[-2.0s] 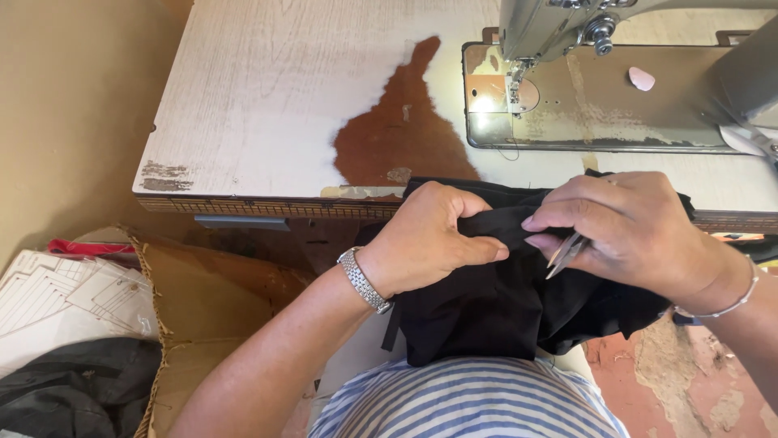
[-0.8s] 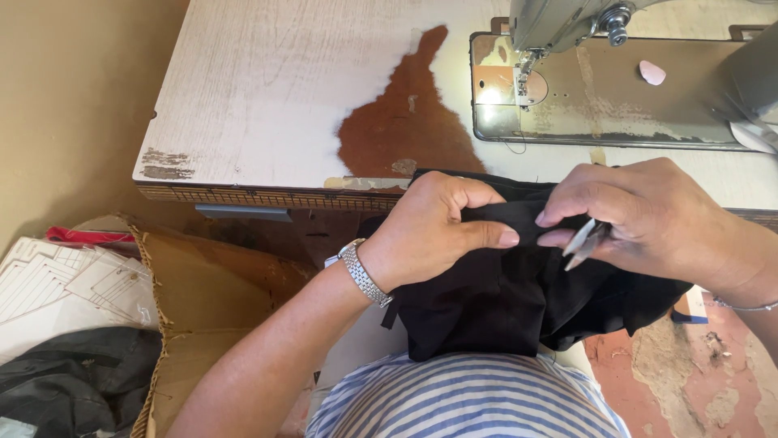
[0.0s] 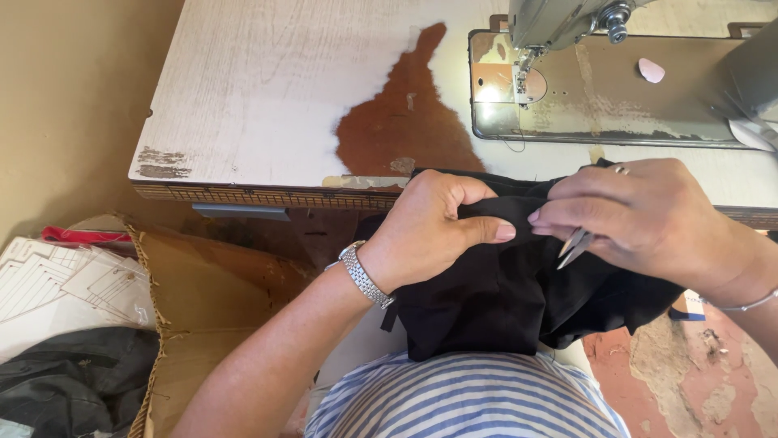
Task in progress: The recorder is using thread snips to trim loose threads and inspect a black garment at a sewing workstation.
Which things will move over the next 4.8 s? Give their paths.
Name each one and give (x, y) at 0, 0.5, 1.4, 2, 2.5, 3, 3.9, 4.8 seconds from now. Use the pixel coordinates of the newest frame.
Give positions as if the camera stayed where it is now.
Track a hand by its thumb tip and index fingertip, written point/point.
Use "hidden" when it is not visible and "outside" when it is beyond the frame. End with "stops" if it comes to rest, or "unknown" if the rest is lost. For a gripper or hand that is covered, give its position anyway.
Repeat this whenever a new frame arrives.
black garment: (523, 265) (523, 266) (525, 268) (525, 269) (528, 265) (538, 262) (537, 257) (576, 249)
metal thread snips: (575, 246) (583, 238) (596, 219) (564, 215) (581, 201) (579, 189) (587, 275) (571, 259)
left hand: (519, 230)/(470, 234) (518, 232)/(466, 233) (521, 229)/(506, 239) (518, 218)/(489, 222) (527, 221)/(501, 225) (513, 220)/(510, 225) (503, 222)/(505, 229) (509, 234)/(517, 231)
right hand: (546, 227)/(541, 217) (542, 224)/(539, 208) (548, 240)/(549, 183) (545, 240)/(543, 223) (550, 236)/(558, 203) (546, 218)/(543, 190) (543, 269)/(549, 263) (527, 241)/(531, 260)

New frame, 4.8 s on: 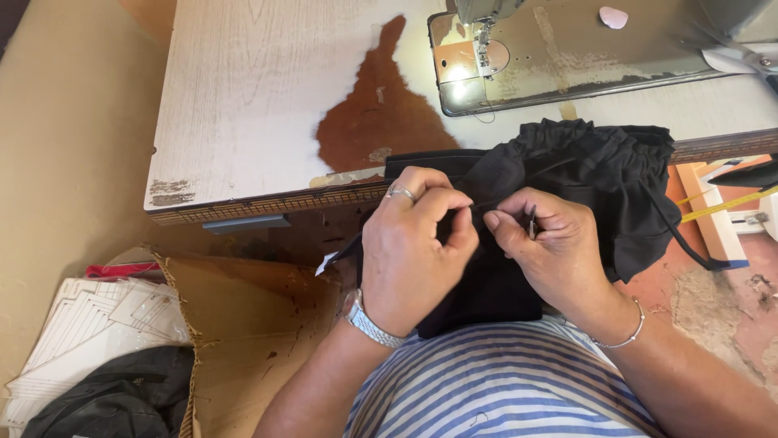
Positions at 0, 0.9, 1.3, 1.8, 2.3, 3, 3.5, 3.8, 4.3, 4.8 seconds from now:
black garment: (529, 213) (504, 224) (496, 216) (493, 217) (495, 219) stops
metal thread snips: (532, 224) (548, 208) (549, 260) (551, 254) (562, 246) (565, 243) (573, 240) (570, 244) (548, 256) (553, 242)
left hand: (460, 210)/(464, 206) (478, 244)/(492, 224) (480, 233)/(483, 228) (489, 238)/(480, 258) (484, 239)/(479, 266) (483, 237)/(479, 273) (492, 239)/(483, 275) (496, 247)/(489, 267) (480, 234)/(478, 254) (486, 249)/(492, 236)
right hand: (490, 215)/(496, 232) (517, 197)/(520, 197) (524, 236)/(524, 229) (521, 235)/(525, 230) (525, 231)/(527, 229) (525, 245)/(529, 237) (527, 236)/(533, 230) (524, 241)/(530, 235) (514, 248)/(509, 234) (527, 243)/(518, 228)

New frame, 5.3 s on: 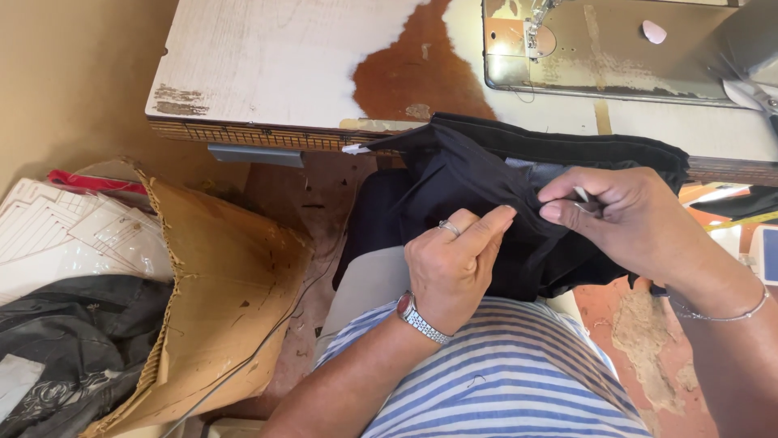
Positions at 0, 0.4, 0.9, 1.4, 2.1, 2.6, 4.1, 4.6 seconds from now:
metal thread snips: (585, 200) (585, 193) (580, 195) (599, 233) (598, 239) (603, 240) (589, 230) (592, 234)
left hand: (503, 219)/(510, 207) (499, 218)/(508, 206) (488, 213)/(503, 198) (515, 217)/(503, 231) (524, 219)/(503, 228) (525, 227)/(495, 229) (531, 232)/(502, 226) (526, 230)/(488, 229)
right hand: (544, 211)/(541, 215) (548, 208)/(538, 205) (544, 214)/(532, 210) (554, 213)/(557, 206) (563, 220)/(565, 218) (564, 223)/(565, 222) (552, 221)/(554, 223) (547, 224)/(548, 223)

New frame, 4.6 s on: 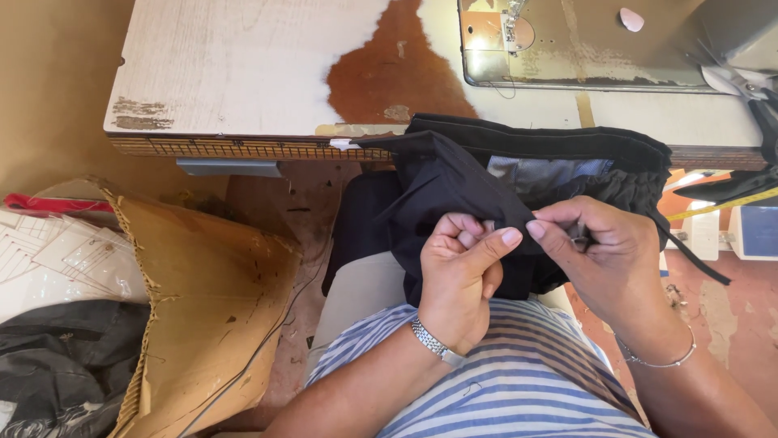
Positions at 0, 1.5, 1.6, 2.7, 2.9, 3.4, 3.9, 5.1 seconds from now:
metal thread snips: (580, 235) (563, 245) (560, 244) (573, 245) (562, 261) (567, 254) (565, 255) (585, 238)
left hand: (513, 233)/(474, 233) (497, 221)/(465, 232) (495, 219)/(465, 230) (494, 231)/(466, 239) (495, 232)/(469, 236) (499, 235)/(484, 229) stops
right hand: (534, 225)/(535, 224) (531, 228)/(530, 229) (528, 231)/(529, 228) (539, 228)/(551, 218) (518, 252)/(531, 225) (526, 244)/(523, 235) (535, 239)/(524, 238) (538, 231)/(547, 205)

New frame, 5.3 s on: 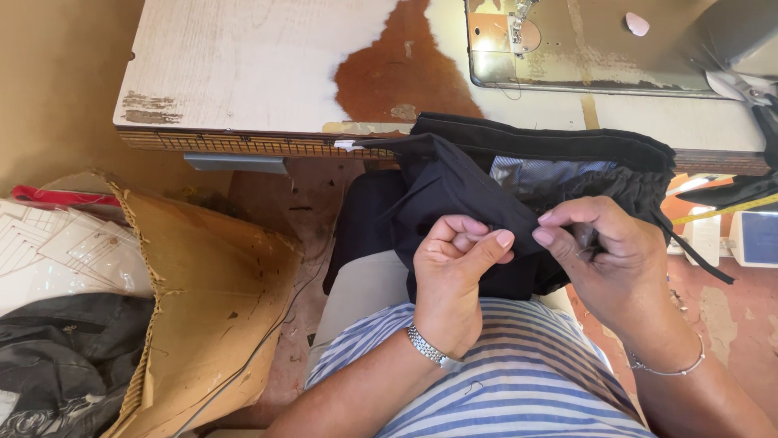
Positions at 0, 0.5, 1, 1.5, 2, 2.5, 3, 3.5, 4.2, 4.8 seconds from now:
metal thread snips: (586, 241) (575, 244) (562, 262) (563, 259) (544, 258) (558, 246) (567, 212) (565, 206) (576, 225) (585, 230)
left hand: (509, 237)/(483, 231) (508, 235)/(479, 235) (502, 238)/(471, 239) (499, 236)/(464, 234) (483, 231)/(486, 213) (486, 222)/(495, 218) (470, 205)/(490, 206) (493, 229)/(494, 234) (515, 256)/(515, 259) (505, 254)/(500, 253)
right hand: (540, 233)/(550, 225) (533, 242)/(552, 236) (523, 247)/(530, 236) (557, 241)/(521, 237) (505, 241)/(516, 217) (525, 255)/(515, 231) (532, 223)/(512, 223) (530, 231)/(515, 237) (534, 251)/(573, 242) (534, 246)/(577, 248)

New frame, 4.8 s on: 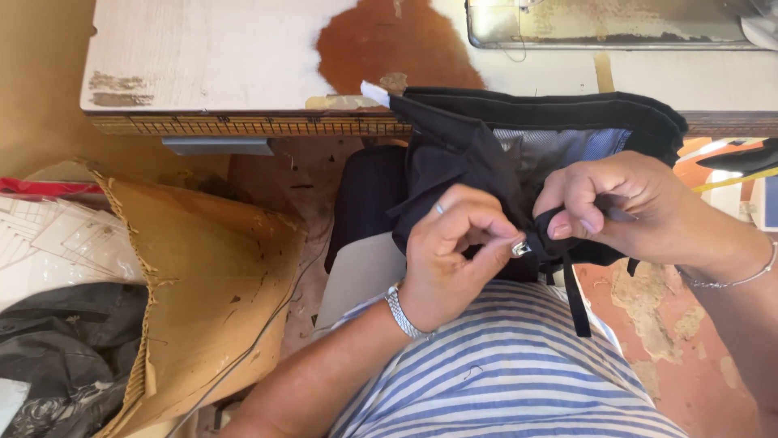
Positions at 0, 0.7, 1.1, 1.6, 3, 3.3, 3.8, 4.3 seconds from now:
black garment: (529, 183) (546, 185) (545, 182) (545, 187) (543, 191) (539, 189) (550, 202) (548, 206)
metal thread snips: (608, 207) (591, 262) (603, 266) (589, 276) (585, 260) (563, 273) (574, 275) (567, 288)
left hand: (518, 236)/(512, 235) (509, 247)/(510, 249) (496, 238)/(499, 251) (504, 246)/(503, 255) (510, 243)/(506, 254) (508, 242)/(491, 246) (507, 265)/(480, 308) (508, 309)/(481, 329)
right hand: (551, 226)/(599, 226) (539, 231)/(571, 249) (552, 232)/(561, 237) (546, 238)/(543, 232) (551, 224)/(548, 226) (534, 230)/(540, 230) (542, 234)/(540, 236) (522, 300)/(543, 279)

